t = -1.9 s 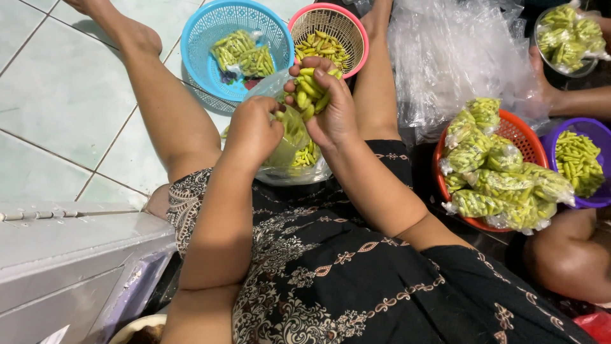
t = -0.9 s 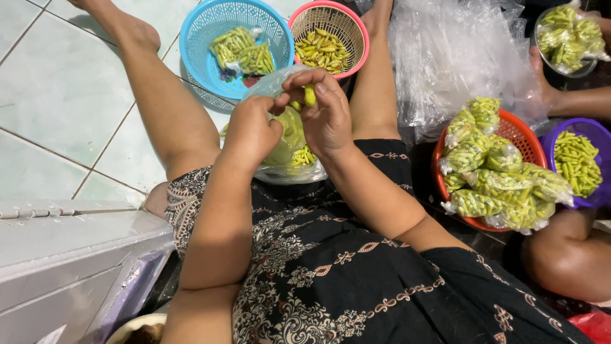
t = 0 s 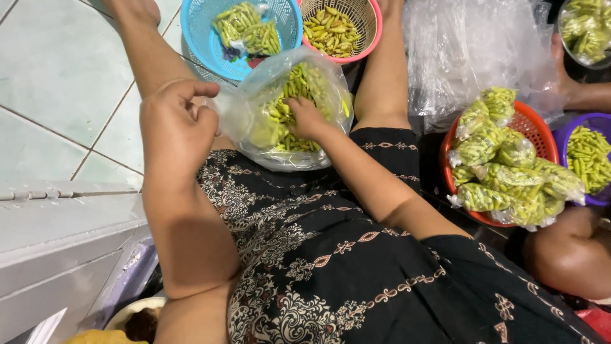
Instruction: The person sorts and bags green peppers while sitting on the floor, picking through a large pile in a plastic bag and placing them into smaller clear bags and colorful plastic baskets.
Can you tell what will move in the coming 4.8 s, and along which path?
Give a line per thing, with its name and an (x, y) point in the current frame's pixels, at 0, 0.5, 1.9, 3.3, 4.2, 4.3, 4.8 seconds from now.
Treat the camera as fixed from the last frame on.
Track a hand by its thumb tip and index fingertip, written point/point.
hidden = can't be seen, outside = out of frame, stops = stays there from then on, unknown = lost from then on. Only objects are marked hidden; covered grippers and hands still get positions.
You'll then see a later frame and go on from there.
small clear plastic bag: (246, 118) (253, 123) (263, 123) (270, 127) (288, 118) stops
handful of green peppers: hidden hidden (303, 111) (311, 102) (313, 79) (311, 83) (303, 87)
left hand: (202, 115)/(219, 96) (216, 120)/(231, 102) (230, 120)/(245, 105) (239, 118)/(254, 105) (273, 113)/(280, 102) stops
right hand: (290, 127)/(283, 101) (286, 155)/(278, 114) (292, 122)/(300, 105) (326, 84)/(305, 82) (329, 56)/(316, 50) (326, 58)/(315, 52) (312, 62)/(306, 59)

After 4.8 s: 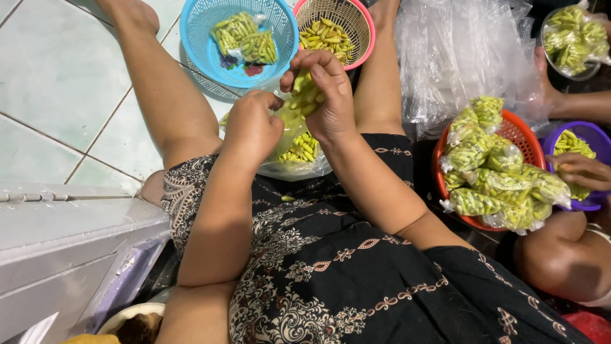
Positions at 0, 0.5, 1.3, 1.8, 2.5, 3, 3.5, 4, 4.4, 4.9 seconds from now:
small clear plastic bag: (288, 124) (289, 120) (278, 121) (276, 117) (271, 117) (270, 114) (270, 117) (270, 117) (275, 113) (281, 111)
left hand: (271, 120)/(278, 108) (268, 119)/(275, 106) (254, 113)/(262, 101) (253, 113)/(261, 101) (248, 111)/(255, 99) (246, 110)/(253, 97) (246, 109)/(253, 97) (247, 108)/(255, 95) (252, 102)/(262, 90) (260, 98)/(269, 89)
right hand: (314, 69)/(308, 66) (326, 76)/(296, 78) (310, 150)/(301, 141) (289, 162)/(288, 160) (294, 168)/(285, 157) (296, 165)/(293, 162) (317, 165)/(322, 154) (309, 198)/(304, 196) (293, 137)/(295, 110) (300, 109)/(310, 104)

